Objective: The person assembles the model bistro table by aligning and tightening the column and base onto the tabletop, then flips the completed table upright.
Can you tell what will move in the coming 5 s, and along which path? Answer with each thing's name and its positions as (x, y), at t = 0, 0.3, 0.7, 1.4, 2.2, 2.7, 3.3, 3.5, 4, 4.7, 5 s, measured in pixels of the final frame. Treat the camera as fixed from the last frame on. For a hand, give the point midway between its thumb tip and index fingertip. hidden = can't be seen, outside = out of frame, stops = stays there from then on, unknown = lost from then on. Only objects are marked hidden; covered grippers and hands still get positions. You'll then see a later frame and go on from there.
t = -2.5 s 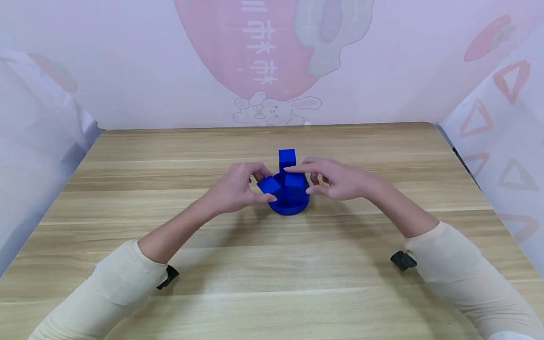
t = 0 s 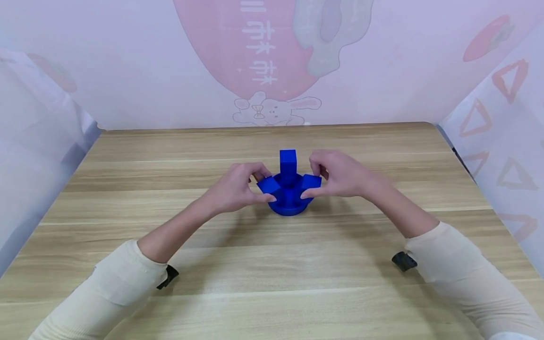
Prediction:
blue square table leg: (308, 187) (308, 188) (308, 190) (308, 190) (308, 190) (308, 190) (308, 190) (308, 190) (308, 189) (309, 183) (311, 175)
blue round model tabletop with legs: (289, 197) (289, 197) (289, 197) (289, 197) (289, 197) (289, 197) (289, 197) (289, 196) (288, 197) (290, 194) (291, 186)
right hand: (302, 187) (297, 187) (297, 189) (298, 189) (299, 186) (293, 191) (292, 191) (292, 191) (292, 191) (294, 185) (295, 177)

